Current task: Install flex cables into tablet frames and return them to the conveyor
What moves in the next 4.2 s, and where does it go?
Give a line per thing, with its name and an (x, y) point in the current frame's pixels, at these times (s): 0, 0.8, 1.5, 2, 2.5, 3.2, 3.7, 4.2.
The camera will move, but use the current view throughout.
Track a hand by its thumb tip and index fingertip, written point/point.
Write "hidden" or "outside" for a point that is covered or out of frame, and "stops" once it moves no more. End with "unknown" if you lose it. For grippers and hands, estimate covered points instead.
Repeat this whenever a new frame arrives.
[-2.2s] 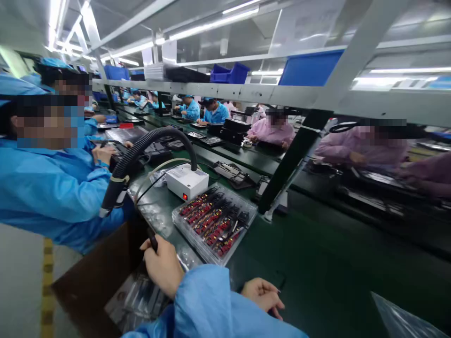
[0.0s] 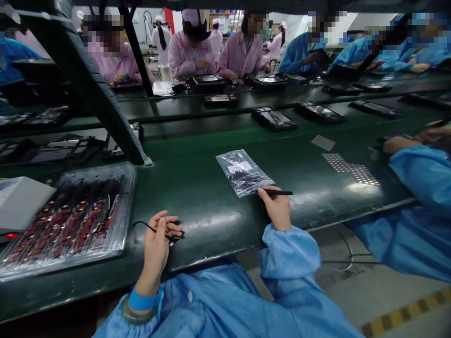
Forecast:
black tweezers: (276, 192) (205, 211) (205, 196) (211, 184) (202, 186) stops
thin black flex cable: (154, 229) (181, 233) (172, 224) (174, 206) (171, 200) (176, 199) (176, 201) (177, 203)
left hand: (167, 216)/(166, 213) (198, 226)/(193, 230) (195, 216)/(190, 220) (182, 199)/(188, 196) (182, 207)/(188, 195) (189, 205)/(196, 202) unknown
right hand: (259, 188)/(262, 189) (197, 208)/(201, 212) (198, 193)/(202, 196) (202, 183)/(203, 188) (197, 182)/(196, 188) (198, 184)/(194, 190) unknown

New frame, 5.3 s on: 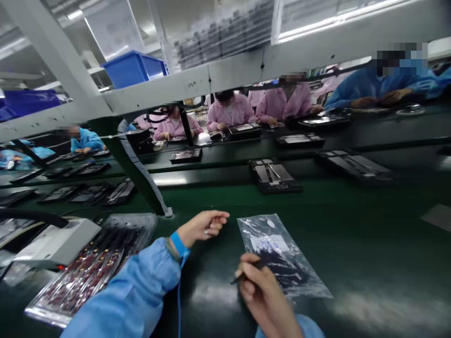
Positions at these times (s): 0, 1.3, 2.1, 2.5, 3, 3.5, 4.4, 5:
black tweezers: (249, 270) (372, 262) (273, 274) (220, 257) (218, 260) (196, 281) (225, 273) (244, 267)
thin black flex cable: (208, 228) (220, 181) (139, 280) (160, 267) (149, 263) (166, 284) (164, 304) (231, 258)
tablet frame with screen: (273, 174) (252, 171) (198, 331) (195, 318) stops
black rectangular pad: hidden (255, 183) outside outside stops
left hand: (225, 216)/(227, 217) (235, 174)/(236, 176) (155, 286)/(157, 284) (163, 268)/(167, 259) (154, 264)/(171, 268) (165, 296)/(189, 332) (160, 301)/(164, 306) (139, 226)/(140, 230)
right hand: (248, 263)/(247, 259) (369, 251)/(368, 254) (256, 271)/(263, 257) (202, 256)/(208, 251) (202, 258)/(207, 260) (185, 277)/(180, 273) (164, 319)/(163, 309) (229, 251)/(230, 257)

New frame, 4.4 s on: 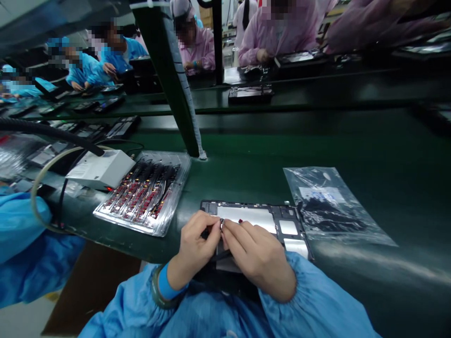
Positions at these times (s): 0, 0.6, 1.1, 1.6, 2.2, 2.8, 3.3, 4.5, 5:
black tweezers: (296, 208) (320, 206) (302, 210) (257, 228) (254, 228) hidden hidden (336, 265) (316, 270)
thin black flex cable: (222, 225) (299, 197) (281, 197) (245, 204) (248, 206) (254, 211) (254, 211) (247, 194) hidden
tablet frame with screen: (254, 239) (254, 239) (254, 239) (254, 239) (254, 239) (254, 239) (254, 239) (251, 224) (204, 194)
black rectangular pad: (244, 283) (244, 283) (244, 283) (244, 283) (244, 283) (244, 283) (244, 283) (264, 281) (251, 254)
left hand: (216, 223)/(221, 227) (175, 161)/(176, 165) (201, 192)/(205, 182) (240, 210)/(242, 207) (238, 212)/(243, 214) (239, 215)/(250, 211) (239, 213)/(250, 211) (233, 189)/(230, 191) (237, 224)/(229, 225)
right hand: (227, 236)/(221, 229) (299, 190)/(295, 196) (287, 205)/(282, 196) (264, 213)/(252, 207) (264, 213)/(254, 209) (274, 220)/(262, 215) (273, 220)/(261, 213) (314, 244)/(303, 243) (286, 257)/(274, 238)

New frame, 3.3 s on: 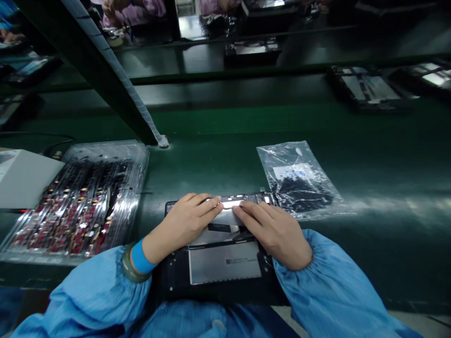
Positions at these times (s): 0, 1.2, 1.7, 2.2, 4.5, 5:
black tweezers: hidden (308, 249) (291, 260) (292, 261) (244, 240) (239, 239)
thin black flex cable: (227, 207) (217, 189) hidden hidden hidden hidden
tablet frame with screen: (223, 242) (223, 229) (156, 210) (166, 212) hidden hidden
black rectangular pad: (223, 295) (242, 277) (227, 252) (228, 259) (192, 215) (192, 215)
left hand: (210, 213)/(223, 207) (200, 186)/(197, 188) (207, 232)/(195, 242) (208, 224)/(200, 232) unknown
right hand: (247, 215)/(234, 208) (289, 234)/(276, 228) (263, 256)/(250, 228) (265, 256)/(251, 228) (213, 230)/(209, 228) (209, 229)/(210, 228)

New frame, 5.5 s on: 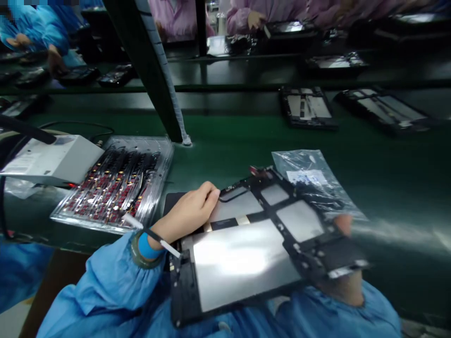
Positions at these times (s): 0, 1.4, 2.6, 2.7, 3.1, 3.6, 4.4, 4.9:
black tweezers: hidden (291, 232) (276, 224) (277, 225) (279, 220) (281, 220) (375, 276) hidden
thin black flex cable: (233, 196) (233, 223) (232, 222) (232, 222) (234, 223) (238, 221) (215, 226) outside
tablet frame with screen: (257, 244) (227, 251) (228, 251) (228, 251) (227, 250) (227, 252) (220, 263) (31, 307)
left hand: (218, 190)/(217, 201) (220, 228)/(227, 227) (224, 227)/(223, 229) (225, 224)/(221, 221) (217, 220)/(226, 222) (224, 222)/(232, 221) (181, 231)/(208, 230) outside/(1, 299)
right hand: (326, 214)/(280, 214) (286, 226)/(272, 219) (257, 217)/(261, 219) (259, 216)/(262, 217) (268, 210)/(268, 213) (272, 211)/(270, 215) (370, 258)/(360, 261) unknown

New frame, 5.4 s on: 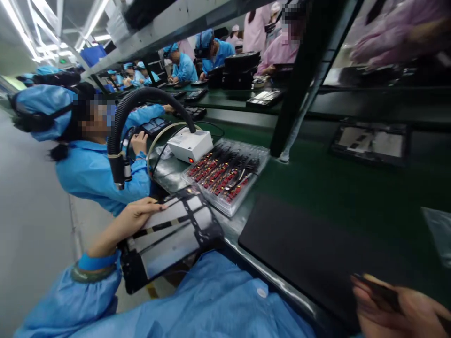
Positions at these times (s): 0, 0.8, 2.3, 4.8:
black tweezers: hidden (424, 263) outside outside
thin black flex cable: (171, 202) (333, 248) (332, 258) hidden
tablet frame with screen: (171, 237) (307, 277) (316, 277) hidden
black rectangular pad: (310, 255) (310, 255) (310, 255) (353, 290)
left hand: (156, 206)/(166, 209) (299, 240)/(320, 258) (319, 240)/(306, 234) unknown

